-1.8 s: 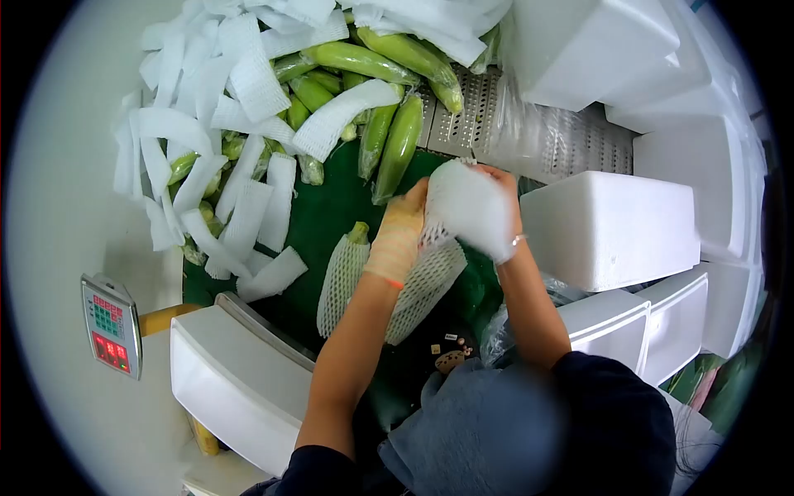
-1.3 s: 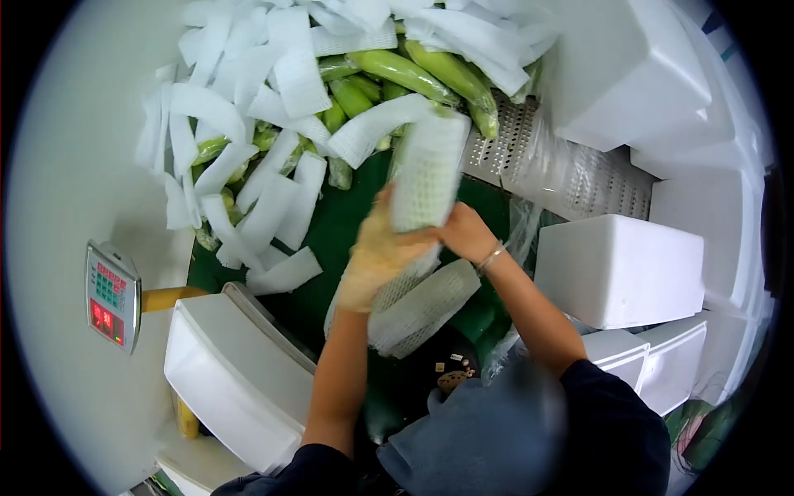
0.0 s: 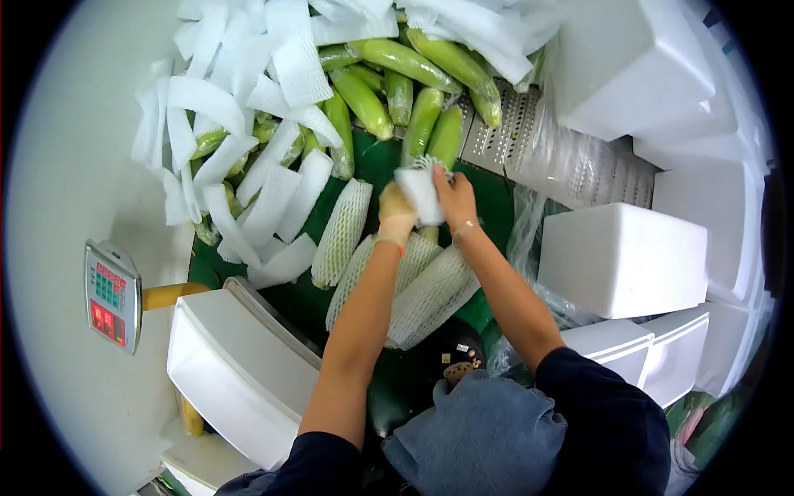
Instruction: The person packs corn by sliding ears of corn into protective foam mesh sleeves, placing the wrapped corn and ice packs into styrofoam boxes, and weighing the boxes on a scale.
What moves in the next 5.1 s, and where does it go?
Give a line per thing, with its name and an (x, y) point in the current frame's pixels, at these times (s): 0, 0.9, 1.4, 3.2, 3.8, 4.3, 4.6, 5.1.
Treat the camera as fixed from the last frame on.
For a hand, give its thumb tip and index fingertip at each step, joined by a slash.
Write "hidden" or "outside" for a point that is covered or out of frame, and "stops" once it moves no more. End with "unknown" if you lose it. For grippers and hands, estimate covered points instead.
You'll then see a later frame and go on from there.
ear of corn: (341, 233) (341, 233) (341, 233) (341, 233) (341, 233) (341, 233) (333, 233) (408, 324)
white foam mesh sleeve: (341, 233) (341, 233) (341, 233) (341, 233) (341, 233) (341, 233) (333, 233) (411, 322)
ear of corn: (440, 155) (424, 156) (461, 216) (450, 225) stops
white foam mesh sleeve: (421, 192) (427, 174) (463, 217) (450, 225) stops
ear of corn: (421, 124) (421, 124) (421, 124) (426, 119) (412, 208) (412, 142) (507, 167) (447, 301)
white foam mesh sleeve: hidden hidden (308, 157) (382, 139) (385, 210) (416, 148) (511, 169) (447, 297)
corn in foam mesh sleeve: (432, 293) (432, 293) (432, 293) (432, 293) (432, 293) (432, 293) (432, 293) (388, 313)
left hand: (422, 188)/(414, 187) (405, 197)/(401, 197) (309, 178)/(293, 169) (402, 132)/(392, 124) (416, 230)/(402, 191) (410, 159)/(410, 168) (356, 198)/(329, 184) (450, 282)/(423, 262)
right hand: (436, 174)/(442, 186) (438, 182)/(436, 161) (472, 236)/(488, 198) (443, 125)/(423, 132) (435, 161)/(442, 171) (421, 159)/(429, 136) (471, 170)/(489, 156) (457, 302)/(449, 288)

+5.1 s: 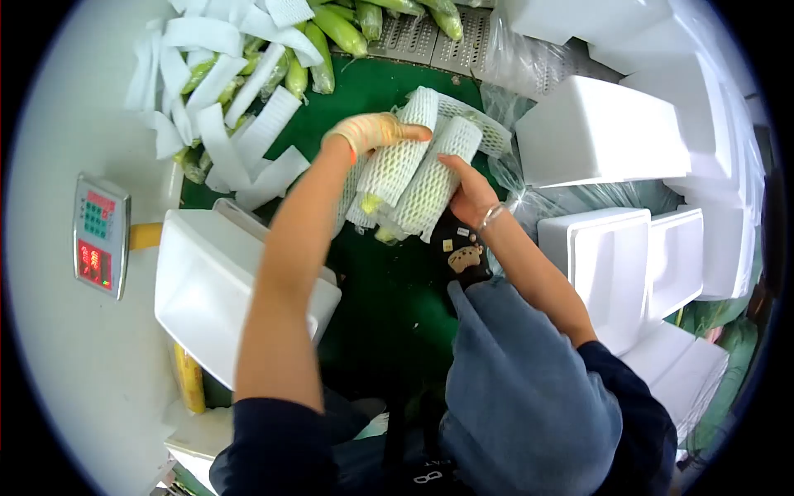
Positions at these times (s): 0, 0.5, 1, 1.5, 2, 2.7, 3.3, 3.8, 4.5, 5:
ear of corn: (397, 155) (149, 350) (200, 334) (220, 328) (220, 328) hidden hidden hidden hidden hidden
white foam mesh sleeve: (399, 151) (149, 350) (200, 334) (220, 328) (220, 328) hidden hidden hidden hidden hidden
ear of corn: (478, 125) (478, 125) (478, 125) (459, 115) (414, 163) (182, 296) (173, 315) (175, 292) (194, 290) (196, 288)
white foam mesh sleeve: (478, 125) (478, 125) (478, 125) (459, 115) (414, 163) (182, 296) (172, 314) (175, 292) (194, 290) (196, 288)
ear of corn: (434, 180) (216, 241) (224, 283) (229, 301) (229, 301) hidden hidden hidden hidden hidden
white foam mesh sleeve: (434, 180) (221, 236) (226, 280) (229, 301) (229, 301) hidden hidden hidden hidden hidden
corn in foam mesh sleeve: (337, 180) (337, 180) (337, 180) (345, 169) (367, 188) (201, 326) (195, 337) (202, 333) (191, 337) (191, 337)
corn in foam mesh sleeve: (388, 166) (388, 166) (388, 166) (388, 166) (384, 154) (222, 301) stops
large white styrofoam lid: hidden hidden hidden hidden hidden (216, 492) (216, 492) (216, 492) (252, 485) hidden
left hand: (432, 136)/(405, 141) (134, 343)/(144, 289) (177, 310)/(157, 312) (361, 174)/(325, 154) (363, 167)/(376, 153) (174, 319)/(157, 329) (190, 363)/(175, 365) (191, 313)/(176, 299) outside (251, 434)/(260, 451)
right hand: (443, 156)/(434, 155) (161, 299)/(188, 251) (204, 337)/(176, 315) (451, 132)/(469, 101) (410, 172)/(403, 159) (188, 306)/(169, 260) (229, 297)/(200, 272) (200, 312)/(181, 281) (221, 312)/(190, 264) (276, 368)/(256, 358)

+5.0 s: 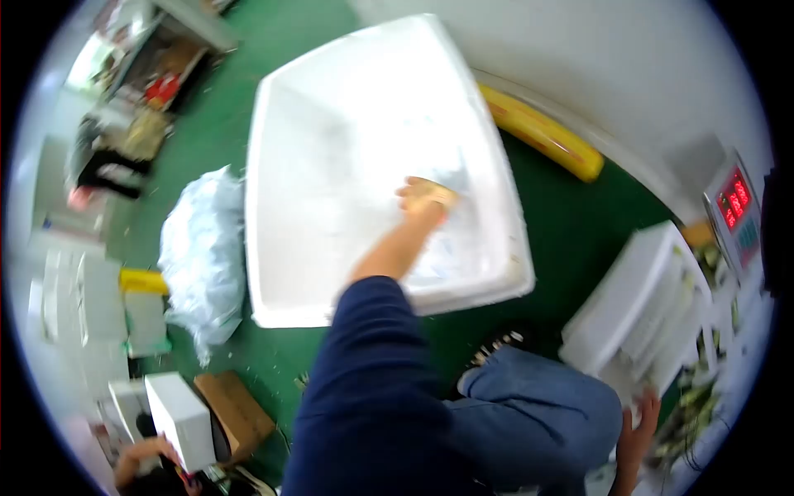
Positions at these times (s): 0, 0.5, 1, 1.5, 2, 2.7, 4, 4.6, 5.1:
small white styrofoam box: (639, 316) (639, 316) (639, 316) (639, 316) (637, 332) hidden outside stops
ice pack: (440, 180) (385, 165) (660, 412) (628, 392) stops
small white styrofoam box: hidden hidden hidden hidden hidden hidden outside (648, 354) (637, 313)
left hand: (449, 197)/(406, 186) (381, 154)/(391, 148) (648, 438)/(667, 411) (656, 382)/(666, 367) (618, 353)/(611, 352) unknown

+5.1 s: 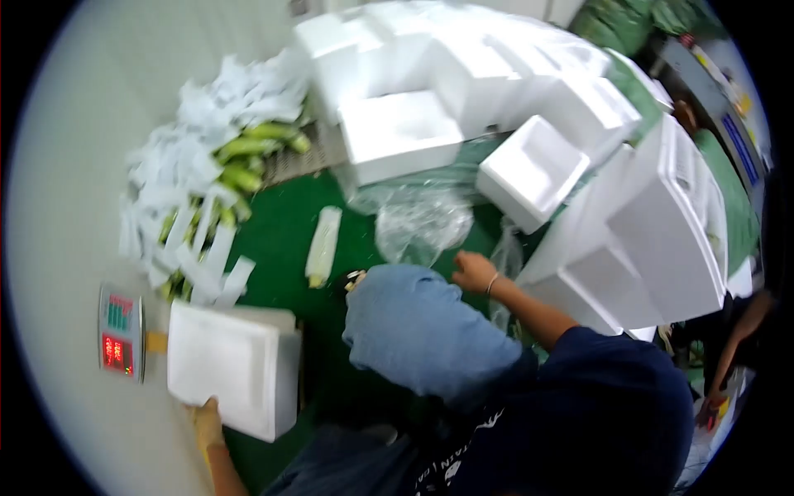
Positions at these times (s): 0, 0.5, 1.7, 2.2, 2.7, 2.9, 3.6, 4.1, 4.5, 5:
small white styrofoam box: (233, 368) (216, 366) stops
bunch of white foam mesh sleeves: (211, 263) (211, 263) (260, 233) (259, 234) (273, 214) (287, 149) (313, 155) stops
white foam mesh sleeve: hidden hidden (262, 203) (261, 216) (313, 175) (321, 185) (242, 190) (203, 197) (219, 207) (260, 218)
ear of corn: hidden hidden hidden hidden hidden hidden hidden (219, 211) (234, 201) (257, 213)
left hand: (210, 398)/(195, 399) (186, 283)/(181, 274) (263, 245)/(259, 245) (257, 237)/(244, 230) (269, 224)/(263, 217) (280, 159)/(274, 153) (242, 193)/(246, 192) (207, 208)/(203, 208) (258, 231)/(256, 221) (255, 230)/(256, 237)
right hand: (450, 273)/(454, 263) (389, 129)/(393, 131) (286, 206)/(293, 190) (267, 212)/(267, 197) (318, 160)/(320, 160) (314, 194)/(306, 192) (251, 172)/(254, 168) (221, 204)/(219, 209) (240, 200)/(245, 205) (275, 223)/(280, 231)

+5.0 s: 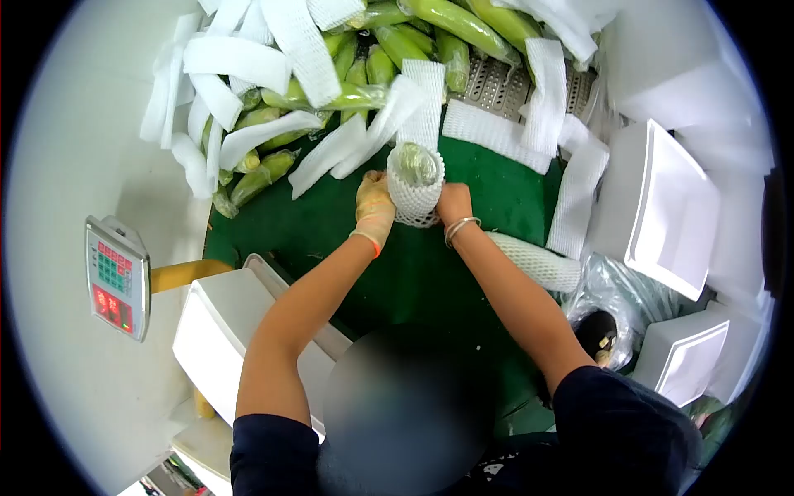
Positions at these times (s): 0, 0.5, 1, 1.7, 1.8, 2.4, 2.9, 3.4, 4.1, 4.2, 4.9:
white foam mesh sleeve: (416, 186) (448, 259) (448, 278) stops
ear of corn: (416, 174) (452, 254) (452, 277) stops
ear of corn: (329, 95) (329, 95) (329, 95) (476, 146) (477, 147) (453, 164) (481, 236) (464, 240) stops
white foam mesh sleeve: hidden (398, 134) (443, 269) (467, 173) (476, 203) (462, 176) (482, 235) (464, 240) stops
white foam mesh sleeve: hidden hidden hidden (463, 140) (463, 140) (463, 140) (428, 154) (468, 157) (451, 118) (412, 129) (438, 200)
ear of corn: hidden hidden hidden hidden hidden hidden (385, 93) (385, 93) (385, 93) (385, 93) (364, 160)
left hand: (394, 178)/(389, 184) (446, 267)/(434, 216) (437, 164)/(435, 154) (465, 169)/(467, 165) (465, 179)/(460, 174) (436, 182)/(430, 185) (488, 234)/(471, 207) (301, 176)/(296, 177) (426, 107)/(429, 94) (411, 117)/(412, 105) (401, 144)/(404, 141)
right hand: (432, 183)/(431, 199) (440, 94)/(426, 72) (478, 165)/(473, 160) (500, 167)/(493, 169) (499, 178)/(508, 179) (472, 171)/(469, 180) (461, 124)/(481, 109) (482, 102)/(488, 105) (428, 82)/(439, 92) (431, 81)/(426, 106) (410, 131)/(418, 141)

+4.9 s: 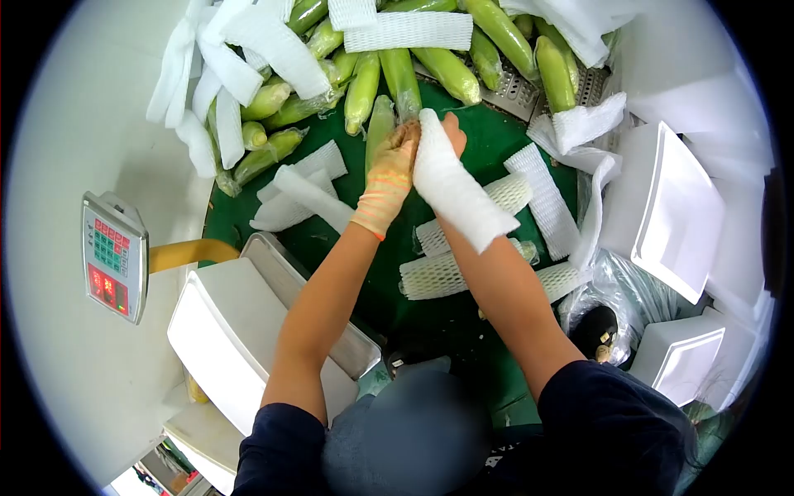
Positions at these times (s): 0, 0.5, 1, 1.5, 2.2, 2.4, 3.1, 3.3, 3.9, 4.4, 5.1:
white foam mesh sleeve: (457, 184) (348, 169) (356, 172) (413, 158) (436, 234) stops
ear of corn: (380, 139) (381, 157) (379, 179) (412, 155) (436, 234) stops
white foam mesh sleeve: (543, 198) (543, 198) (543, 198) (543, 198) (430, 133) (448, 68) (386, 138) (415, 104) (450, 179) (444, 173) (444, 173)
ear of corn: (399, 84) (399, 84) (399, 84) (399, 84) (399, 84) (408, 87) (409, 153) (413, 93) (450, 178) (444, 173) (444, 173)
white foam mesh sleeve: (408, 31) (408, 31) (408, 31) (408, 31) (408, 31) (408, 31) (408, 31) (408, 31) (421, 32) (437, 116) (397, 160)
ear of corn: (447, 72) (447, 72) (447, 72) (447, 72) (447, 72) (447, 72) (447, 72) (447, 72) (447, 72) (447, 72) (443, 138)
left hand: (418, 126)/(420, 124) (362, 157)/(362, 152) (373, 167)/(380, 150) (416, 164)/(403, 142) (409, 89)/(416, 82) (391, 77)/(397, 71) (426, 181)/(425, 158) (393, 138)/(386, 135) (449, 192)/(438, 154) (440, 87)/(442, 77) (454, 159)/(448, 125)
right hand: (425, 114)/(432, 125) (403, 148)/(399, 165) (417, 113)/(420, 128) (447, 172)/(449, 170) (420, 76)/(424, 82) (429, 63)/(423, 70) (444, 105)/(446, 124) (442, 106)/(441, 122) (384, 28)/(379, 15) (449, 70)/(448, 74) (457, 89)/(472, 115)

